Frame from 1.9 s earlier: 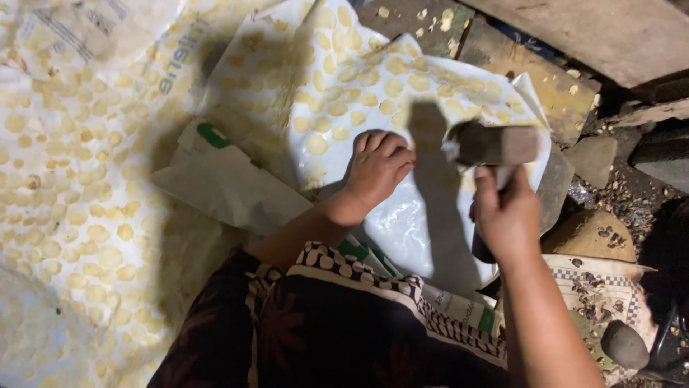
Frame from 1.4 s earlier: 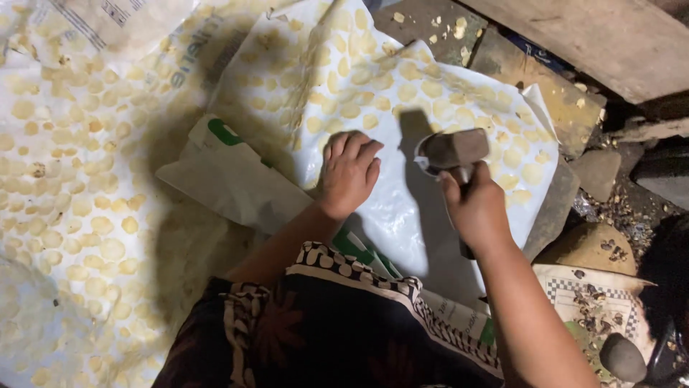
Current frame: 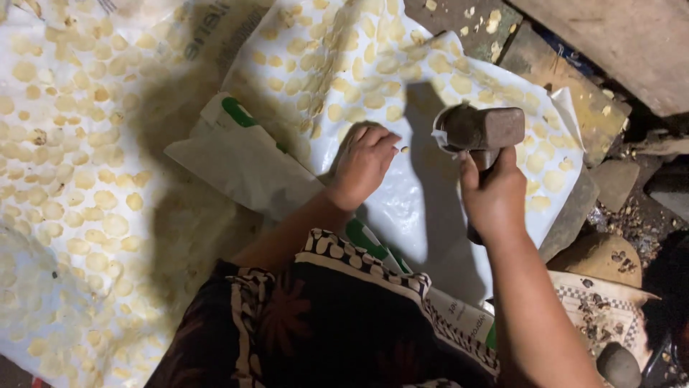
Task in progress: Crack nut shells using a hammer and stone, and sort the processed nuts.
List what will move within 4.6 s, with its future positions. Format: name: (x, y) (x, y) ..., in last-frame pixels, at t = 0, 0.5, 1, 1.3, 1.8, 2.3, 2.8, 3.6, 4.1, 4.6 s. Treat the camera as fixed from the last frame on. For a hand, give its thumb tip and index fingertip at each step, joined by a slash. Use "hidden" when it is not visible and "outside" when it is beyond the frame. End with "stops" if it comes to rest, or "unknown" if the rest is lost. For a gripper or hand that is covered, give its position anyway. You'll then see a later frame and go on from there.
metal hammer with brown handle: (482, 149) (516, 113) (448, 151) (516, 115) (445, 120) (515, 140) (450, 158) (407, 152) (423, 156) (401, 179)
left hand: (395, 153)/(399, 141) (408, 148)/(411, 139) (391, 130)/(404, 121) (399, 128)/(404, 99) (374, 147)/(380, 133) (407, 154)/(404, 145) (370, 157)/(375, 147) (350, 149)/(354, 128) (362, 158)/(362, 156) (349, 159)/(353, 149)
right hand: (456, 161)/(480, 152) (488, 130)/(504, 124) (438, 161)/(462, 153) (474, 122)/(483, 122) (428, 135)/(452, 131) (476, 159)/(493, 150) (432, 170)/(455, 167) (399, 159)/(422, 153) (412, 166)/(429, 161) (396, 191)/(419, 180)

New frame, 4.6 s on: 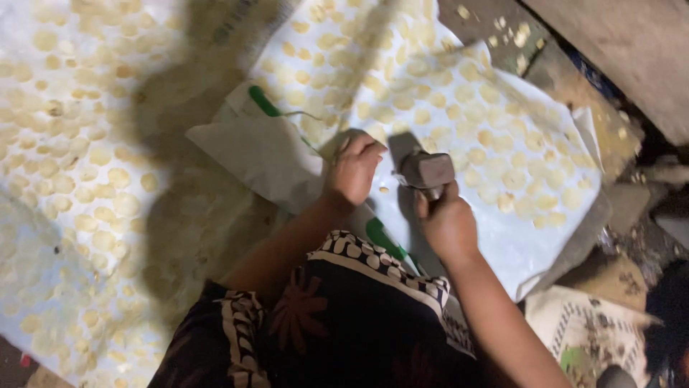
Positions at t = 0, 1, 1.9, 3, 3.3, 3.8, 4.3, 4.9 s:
metal hammer with brown handle: (430, 181) (413, 159) (511, 235) (508, 204) (486, 216) (465, 205) (464, 202) outside
left hand: (378, 156)/(383, 147) (344, 149)/(356, 138) (428, 177)/(440, 171) (426, 189)/(428, 185) (406, 184)/(416, 171) (382, 182)/(384, 177) (431, 142)/(436, 148) (542, 235)/(548, 237)
right hand: (424, 192)/(447, 185) (405, 172)/(429, 165) (495, 240)/(508, 237) (490, 213)/(498, 213) (470, 226)/(486, 215) (442, 213)/(467, 199) (446, 217)/(464, 213) (666, 305)/(654, 311)

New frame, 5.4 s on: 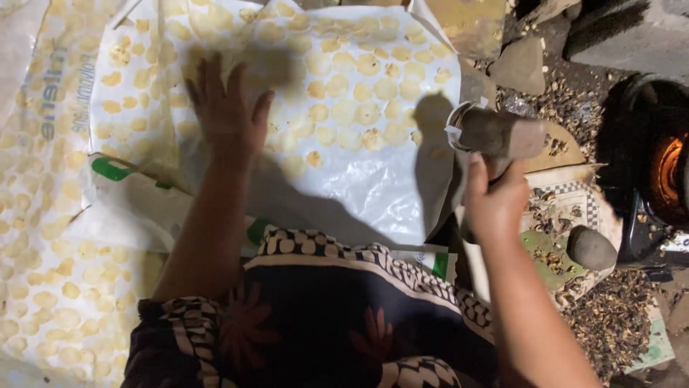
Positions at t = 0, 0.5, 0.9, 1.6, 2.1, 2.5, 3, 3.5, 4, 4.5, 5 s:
metal hammer with brown handle: (493, 151) (524, 106) (471, 99) (467, 95) (495, 90) (452, 128) (447, 123) stops
round grey stone: (591, 248) (591, 248) (591, 248) (591, 248) (591, 248) (586, 248) (579, 247) (616, 295) outside (548, 275) (544, 274)
apple-print cloth with checkered border: (554, 237) (554, 237) (554, 237) (554, 237) (554, 237) (554, 237) (554, 237) (568, 264) outside (572, 271) (556, 263)
white plastic sheet with flattened nut chips: (274, 129) (267, 109) (269, 97) (262, 121) (274, 125) (311, 107) stops
left hand: (275, 96)/(249, 68) (314, 88)/(283, 38) (305, 84)/(287, 52) (305, 221)/(307, 201) (370, 225)/(383, 179) (369, 224)/(385, 184) (491, 212)/(498, 198) (517, 191)/(517, 177) outside (543, 210)/(552, 194) (551, 240)/(572, 214)
right hand: (465, 165)/(478, 165) (499, 117)/(511, 115) (454, 112)/(479, 99) (452, 108)/(480, 101) (473, 106)/(491, 104) (455, 150)/(475, 135) (576, 265)/(606, 240) (629, 320)/(658, 288) outside (573, 306)/(589, 278) outside

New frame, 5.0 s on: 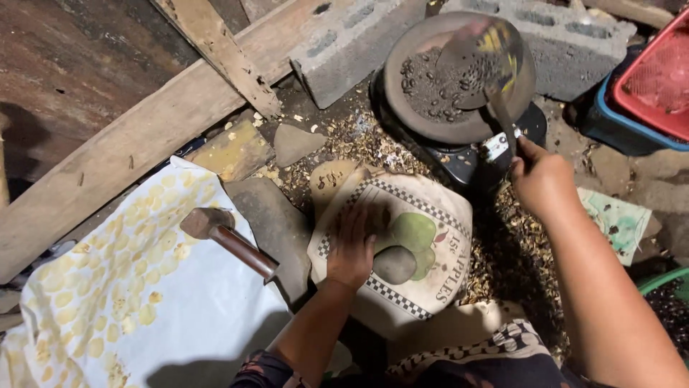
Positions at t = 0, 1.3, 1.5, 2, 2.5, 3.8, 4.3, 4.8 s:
slotted spatula with wooden handle: (495, 99) (466, 132) (471, 123) (475, 118) (471, 117) (466, 116) (467, 115) (469, 109)
right hand: (517, 158)/(521, 140) (497, 167)/(494, 159) (500, 162)/(501, 157) (507, 152)/(508, 150) (501, 156)/(504, 151) (495, 154)/(495, 152) (498, 157)/(491, 147) (502, 155)/(500, 146)

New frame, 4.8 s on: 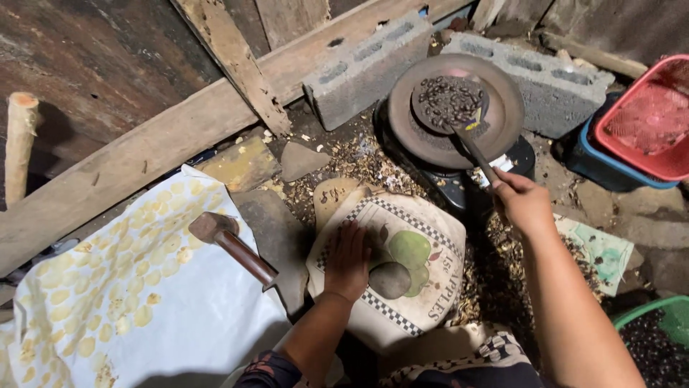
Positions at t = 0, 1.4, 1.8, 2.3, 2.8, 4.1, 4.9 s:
slotted spatula with wooden handle: (466, 140) (463, 144) (460, 148) (462, 155) (465, 155) (484, 159) (489, 162)
left hand: (368, 253)/(362, 231) (377, 259)/(371, 233) (374, 260)/(371, 236) (377, 259)/(367, 237) (378, 259)/(369, 236) (362, 257)/(377, 235) (360, 253)/(366, 232)
right hand: (495, 183)/(493, 175) (499, 188)/(495, 179) (501, 189)/(498, 180) (501, 195)/(499, 185) (506, 194)/(503, 183) (546, 194)/(552, 179) (431, 121)/(457, 110)

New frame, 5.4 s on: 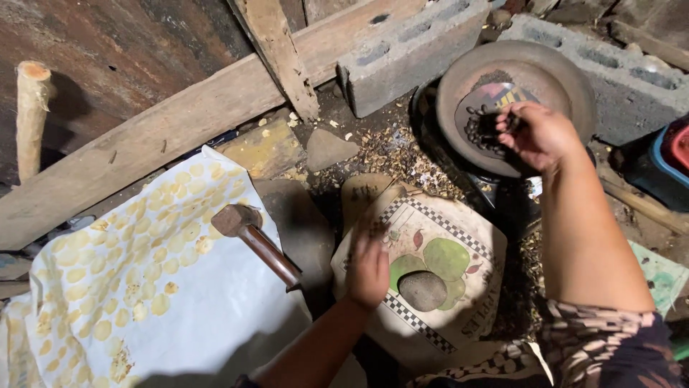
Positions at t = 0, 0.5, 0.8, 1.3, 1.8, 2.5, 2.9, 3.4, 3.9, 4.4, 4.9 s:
round grey stone: (422, 290) (418, 293) (478, 283) (457, 272) (453, 270) (440, 255) (418, 261) (424, 253) (425, 253) (438, 256) (424, 250)
handful of dark roasted nuts: (510, 125) (480, 183) (461, 218) (428, 279) (404, 274) hidden hidden hidden (392, 258) (409, 262) (387, 261)
left hand: (384, 247)/(386, 226) (399, 245)/(402, 247) (416, 280)/(421, 269) (429, 286)/(426, 275) (404, 277)/(408, 266) (398, 268)/(402, 257) (400, 272)/(401, 256) (390, 264)/(393, 252) (390, 268)/(390, 248) (408, 273)/(406, 263) (383, 264)/(386, 256)
right hand: (510, 109)/(504, 113) (412, 322)/(409, 286) (474, 296)/(484, 272) (453, 290)/(463, 262) (445, 281)/(454, 258) (433, 268)/(439, 243) (418, 282)/(417, 252) (418, 270)/(425, 242) (423, 270)/(425, 243) (432, 277)/(438, 251) (416, 266)/(423, 240)

